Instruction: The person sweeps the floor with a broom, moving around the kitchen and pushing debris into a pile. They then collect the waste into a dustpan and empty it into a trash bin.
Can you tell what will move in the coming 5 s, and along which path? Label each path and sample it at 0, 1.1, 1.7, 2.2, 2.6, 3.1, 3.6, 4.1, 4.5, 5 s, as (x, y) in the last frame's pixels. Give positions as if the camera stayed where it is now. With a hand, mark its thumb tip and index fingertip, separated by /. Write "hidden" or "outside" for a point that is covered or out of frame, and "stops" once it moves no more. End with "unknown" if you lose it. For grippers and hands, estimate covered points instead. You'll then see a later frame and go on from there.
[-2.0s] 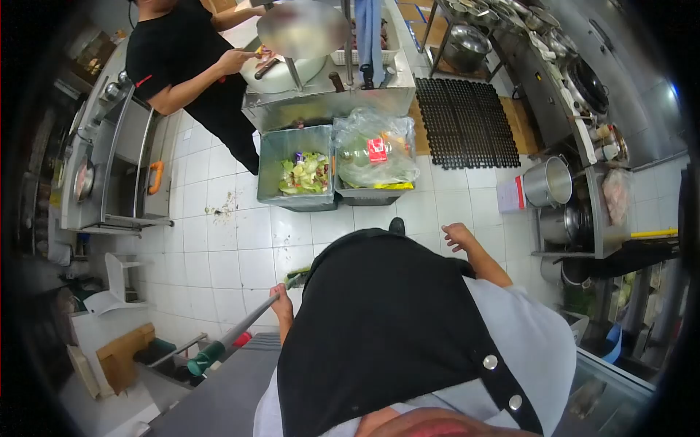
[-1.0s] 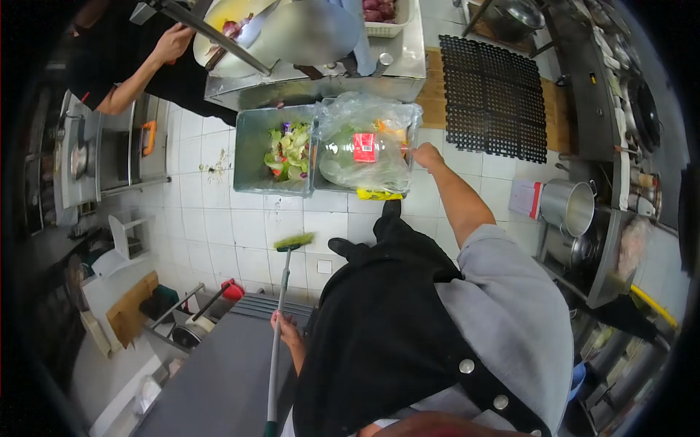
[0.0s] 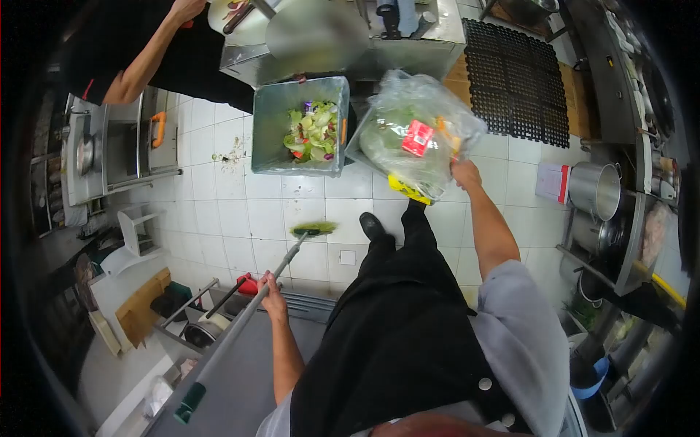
broom with gray handle and green bristles: (261, 295) (255, 288) (239, 302) (220, 298) (217, 302) (204, 294) (202, 288) (196, 267) (205, 255) (205, 217)
gray trash bin with clear liner and plastic bottle: (413, 139) (488, 213) (417, 223) stops
left hand: (269, 275)/(268, 273) (269, 268)/(271, 269) (243, 286)/(246, 286) (222, 282)/(226, 284) (221, 283)/(226, 283) (211, 276)/(215, 277) (215, 270)/(220, 271) (209, 252)/(212, 257) (220, 242)/(223, 249) (224, 217)/(228, 222)
right hand: (451, 163)/(456, 174) (476, 259)/(469, 266) (395, 154)/(410, 161) unknown

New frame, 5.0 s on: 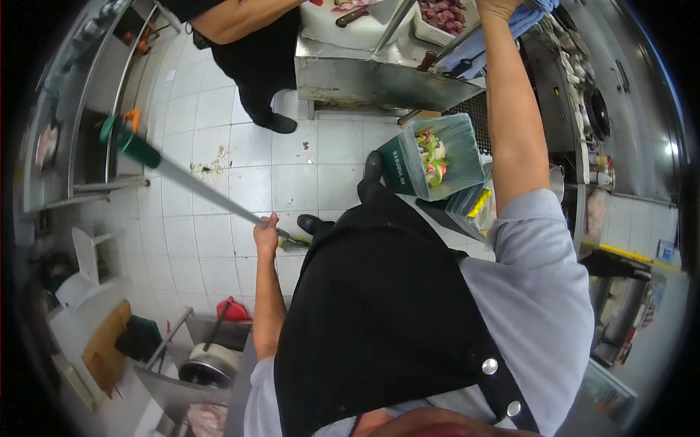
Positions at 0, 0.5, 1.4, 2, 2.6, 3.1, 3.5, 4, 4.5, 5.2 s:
broom with gray handle and green bristles: (247, 215) (402, 178) (389, 151) (368, 153) (368, 168) (382, 188) (385, 201) (394, 167) (362, 169) (381, 185)
left hand: (275, 214)/(277, 221) (392, 178)/(383, 180) (381, 159)/(374, 158) (368, 147)/(363, 144) (368, 158)/(359, 158) (381, 177)/(370, 183) (384, 196)/(374, 196) (393, 159)/(381, 161) (367, 157)/(358, 159) (385, 177)/(374, 179)
right hand: outside (648, 183)/(596, 73) (477, 177)/(473, 174) (389, 225)/(415, 211) (411, 264)/(435, 240) (554, 321)/(526, 282) (470, 293)/(469, 269) (508, 307)/(510, 264) (476, 308)/(494, 256) (568, 326)/(535, 285)

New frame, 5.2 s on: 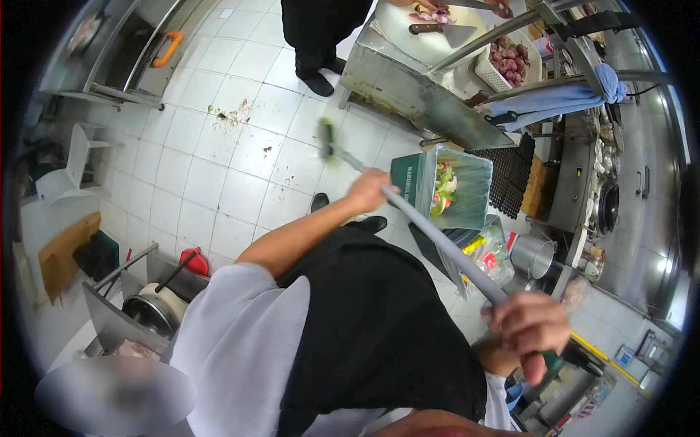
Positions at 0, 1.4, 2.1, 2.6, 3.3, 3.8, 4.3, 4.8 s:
broom with gray handle and green bristles: (396, 199) (432, 192) (403, 201) (433, 207) (293, 161) (322, 167) (362, 241) (301, 213)
left hand: (396, 191)/(385, 189) (398, 169)/(391, 170) (380, 168)/(375, 167) (416, 191)/(410, 187) (313, 144)/(306, 147) (331, 147)/(324, 151) (362, 244)/(357, 246) (298, 173)/(300, 181)
right hand: (531, 395)/(512, 348) (531, 303)/(524, 286) (450, 298)/(467, 277) (561, 356)/(544, 327) (329, 317)/(365, 279) (470, 309)/(456, 263) (399, 156)/(415, 176) (372, 325)/(394, 263)

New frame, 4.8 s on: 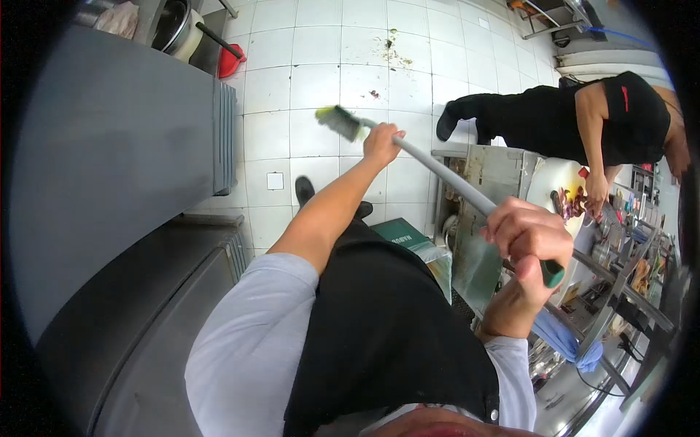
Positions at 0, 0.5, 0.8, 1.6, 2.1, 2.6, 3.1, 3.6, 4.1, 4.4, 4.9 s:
broom with gray handle and green bristles: (410, 149) (347, 139) (293, 112) (322, 26) (325, 4) outside outside outside outside outside outside
left hand: (403, 133)/(394, 138) (354, 153)/(338, 158) (308, 132)/(303, 136) (326, 59)/(318, 64) (314, 49)/(305, 55) (283, 16)/(278, 24) (269, 10)/(263, 17) outside outside outside outside
right hand: (525, 275)/(520, 261) (658, 224)/(586, 227) (283, 22)/(327, 60) outside outside unknown

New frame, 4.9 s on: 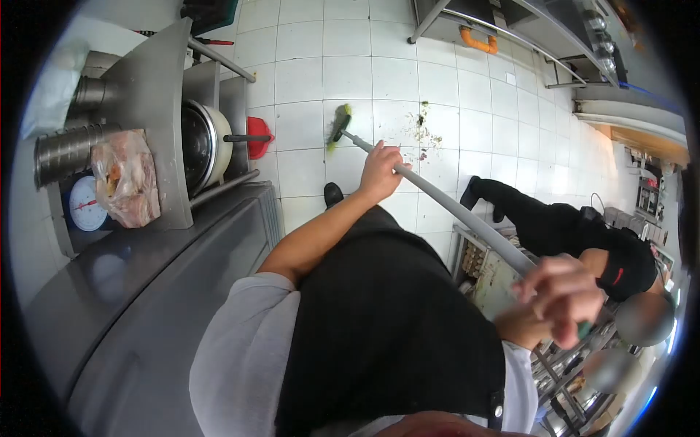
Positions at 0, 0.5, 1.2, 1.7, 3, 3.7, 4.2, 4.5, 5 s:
broom with gray handle and green bristles: (411, 177) (410, 176) (281, 12) outside outside outside outside outside outside
left hand: (410, 164)/(397, 164) (393, 168)/(384, 172) (291, 29)/(282, 31) (294, 13)/(287, 19) outside outside outside outside (385, 48)/(373, 48)
right hand: (551, 356)/(549, 319) (525, 283)/(546, 265) outside/(377, 2) outside unknown

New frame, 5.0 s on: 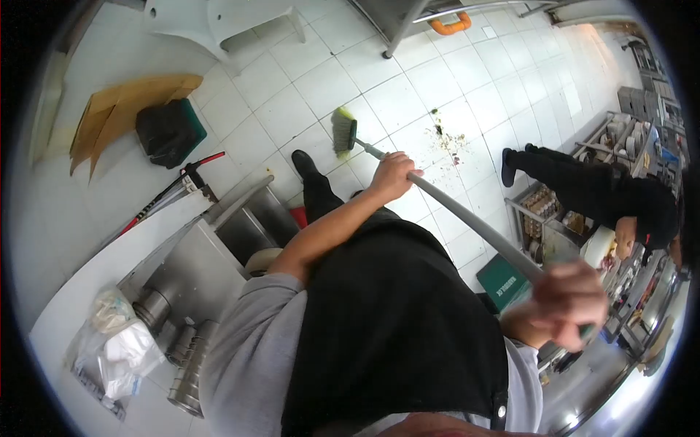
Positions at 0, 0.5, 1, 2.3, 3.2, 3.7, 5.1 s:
broom with gray handle and green bristles: (424, 186) (465, 215) (398, 175) (370, 32) (386, 11) outside (441, 70)
left hand: (421, 174)/(409, 176) (437, 195)/(426, 195) (375, 160)/(359, 166) (374, 76)/(368, 77) (373, 59)/(376, 59) (334, 1)/outside (419, 115)/(409, 108)
right hand: (549, 353)/(538, 325) (563, 334)/(564, 320) (591, 274)/(576, 268) outside outside outside (543, 11)/(522, 33)

